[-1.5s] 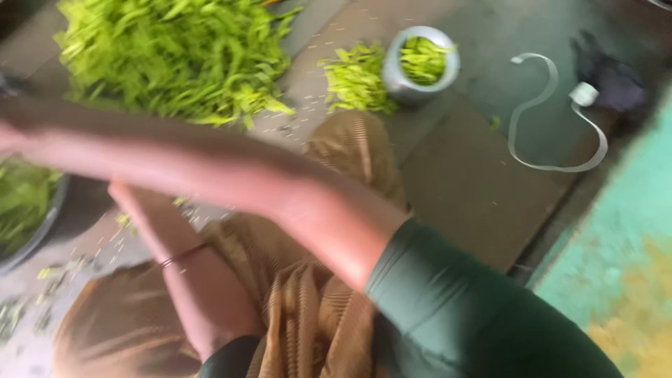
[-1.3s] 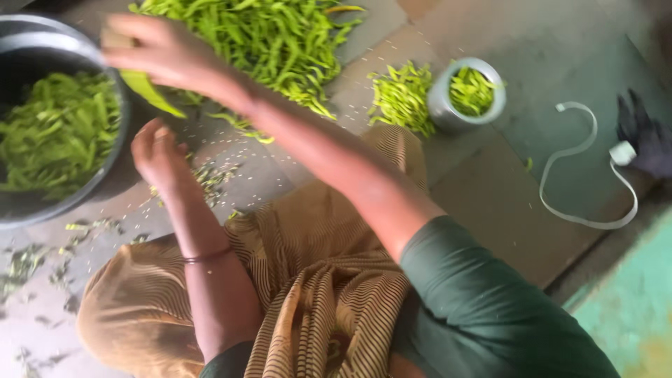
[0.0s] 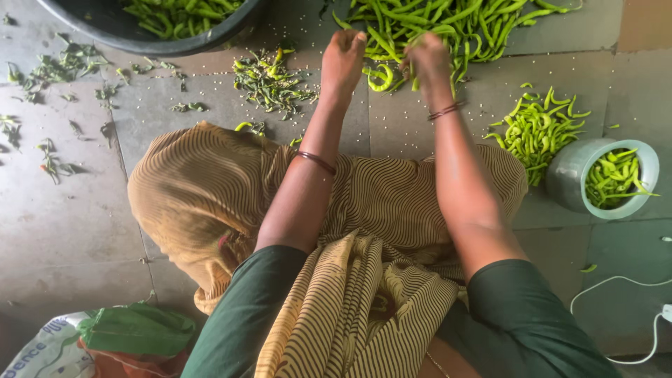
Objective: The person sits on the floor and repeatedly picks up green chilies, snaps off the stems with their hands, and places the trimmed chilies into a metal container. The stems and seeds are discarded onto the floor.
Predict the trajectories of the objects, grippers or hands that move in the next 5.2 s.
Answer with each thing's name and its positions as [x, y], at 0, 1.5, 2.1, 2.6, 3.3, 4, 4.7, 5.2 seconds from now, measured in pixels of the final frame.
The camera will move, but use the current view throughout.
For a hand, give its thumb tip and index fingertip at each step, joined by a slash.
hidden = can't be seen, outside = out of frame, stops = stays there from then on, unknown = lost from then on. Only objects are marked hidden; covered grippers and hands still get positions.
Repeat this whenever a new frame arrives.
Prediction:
bunch of green chilies: hidden hidden [399, 69] [385, 71] [392, 75] [395, 69] [403, 98] [417, 66]
left hand: [363, 31]/[358, 32] [356, 51]/[359, 47] [379, 61]/[367, 62] [366, 50]/[369, 50] [373, 41]/[374, 57] [383, 38]/[380, 58] [403, 50]/[399, 64] [409, 53]/[403, 63]
right hand: [412, 49]/[410, 47] [377, 72]/[373, 63] [400, 42]/[408, 42] [390, 64]/[389, 65] [383, 60]/[391, 59] [396, 53]/[394, 37] [391, 91]/[393, 77] [415, 62]/[417, 43]

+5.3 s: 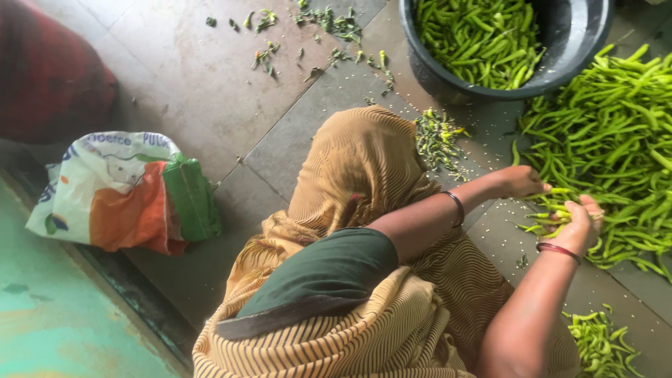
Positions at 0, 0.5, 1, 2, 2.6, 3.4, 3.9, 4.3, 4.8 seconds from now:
bunch of green chilies: [554, 212] [557, 203] [640, 266] [561, 213] [582, 234] [561, 224] [556, 227] [545, 234] [495, 203]
left hand: [549, 190]/[535, 194] [528, 200]/[545, 200] [541, 163]/[534, 169] [533, 194]/[530, 201] [542, 171]/[526, 181] [553, 189]/[556, 183] [554, 182]/[549, 181] [544, 190]/[540, 189] [584, 277]/[576, 272]
right hand: [567, 205]/[578, 195] [574, 197]/[583, 187] outside/[662, 254] [569, 196]/[576, 199] [604, 218]/[610, 220] [567, 206]/[569, 199] [566, 206]/[568, 204] [575, 202]/[579, 201] [504, 186]/[510, 183]

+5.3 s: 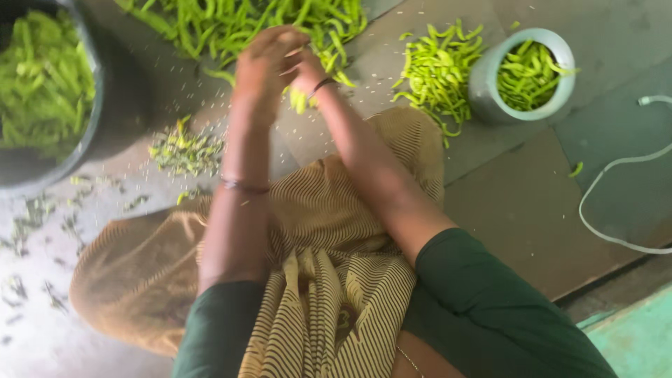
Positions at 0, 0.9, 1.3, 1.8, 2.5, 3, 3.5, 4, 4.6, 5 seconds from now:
bunch of green chilies: [300, 97] [328, 67] [308, 54] [285, 81] [251, 110] hidden hidden hidden hidden hidden
bunch of green chilies: hidden hidden hidden hidden hidden hidden hidden [331, 51] [283, 50] [342, 41]
left hand: [286, 42]/[292, 37] [260, 76]/[270, 79] [272, 79]/[284, 83] [262, 79]/[267, 80] [182, 52]/[194, 48] [95, 100]/[92, 98] [207, 61]/[201, 60] [238, 64]/[240, 60] [274, 74]/[285, 82] [253, 72]/[254, 69]
right hand: [278, 68]/[283, 64] [329, 44]/[328, 35] [313, 39]/[316, 29] [265, 59]/[263, 55] [227, 94]/[229, 83] [82, 15]/[86, 0] [364, 15]/[363, 14] [325, 38]/[331, 24] [271, 58]/[266, 43] [335, 14]/[332, 8]

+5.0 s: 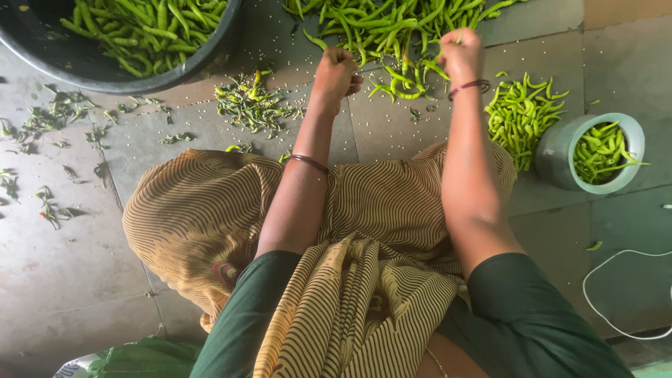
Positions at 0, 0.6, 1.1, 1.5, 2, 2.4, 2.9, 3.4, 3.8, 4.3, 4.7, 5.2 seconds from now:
bunch of green chilies: [437, 67] [407, 56] [428, 56] [394, 53] [394, 74] [412, 94] [411, 86] [404, 73] [449, 32] [425, 69] [408, 67] hidden
single green chili: hidden hidden hidden hidden hidden hidden hidden hidden [366, 89] [366, 89] [357, 133] [336, 150]
left hand: [352, 62]/[352, 61] [369, 63]/[369, 48] [375, 65]/[370, 66] [374, 70]/[374, 81] [369, 46]/[372, 50] [352, 45]/[355, 57] [351, 48]/[351, 52] [374, 87]/[372, 83] [338, 47]/[344, 53] [353, 55]/[354, 49] [373, 81]/[371, 81] [324, 44]/[332, 40]
right hand: [441, 43]/[442, 37] [420, 64]/[422, 61] [421, 33]/[421, 34] [390, 53]/[391, 47] [393, 51]/[389, 48] [402, 94]/[411, 94] [401, 86]/[401, 71] [400, 80]/[401, 68] [444, 46]/[456, 41] [418, 74]/[423, 67] [401, 82]/[401, 71] [420, 7]/[426, 1]

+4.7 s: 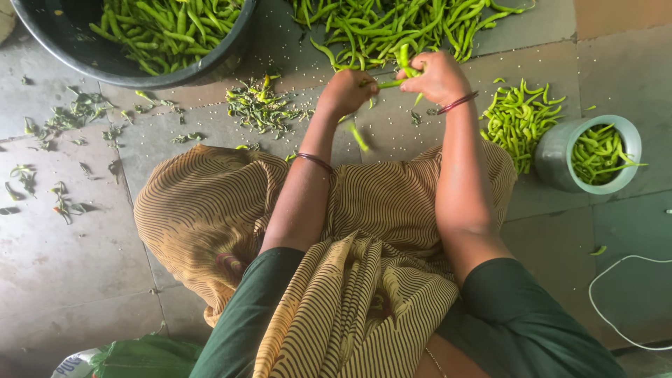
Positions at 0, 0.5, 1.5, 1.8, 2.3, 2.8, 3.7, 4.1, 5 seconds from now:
single green chili: [358, 136] [338, 151] stops
small bunch of green chilies: hidden hidden hidden hidden [337, 71] [347, 80] [354, 66] [353, 78] [351, 71]
left hand: [374, 87]/[372, 87] [327, 51]/[335, 48] [340, 49]/[341, 53] [364, 78]/[370, 85] [338, 82]/[334, 88] [345, 90]/[345, 87] [351, 73]/[351, 71] [356, 86]/[359, 95] [360, 83]/[351, 81]
right hand: [401, 87]/[401, 77] [418, 14]/[424, 8] [369, 85]/[374, 85] [372, 67]/[372, 67] [338, 76]/[342, 75] [350, 73]/[352, 74] [367, 69]/[364, 53] [363, 63]/[368, 66] [365, 72]/[364, 75]

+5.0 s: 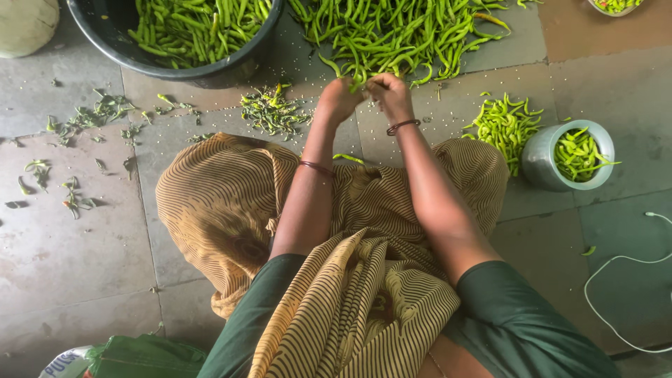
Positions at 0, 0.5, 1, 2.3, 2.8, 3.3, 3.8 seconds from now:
small bunch of green chilies: [358, 83] [356, 77] [296, 57] [350, 67] [322, 65] [333, 72] [339, 64]
left hand: [367, 95]/[358, 93] [353, 89]/[352, 86] [307, 52]/[311, 59] [352, 71]/[347, 61] [326, 66]/[327, 80] [340, 71]/[338, 80] [353, 68]/[347, 75]
right hand: [371, 84]/[370, 87] [369, 69]/[367, 82] [365, 127]/[368, 125] [373, 69]/[371, 68] [351, 92]/[353, 82] [352, 100]/[354, 96] [376, 68]/[376, 58]

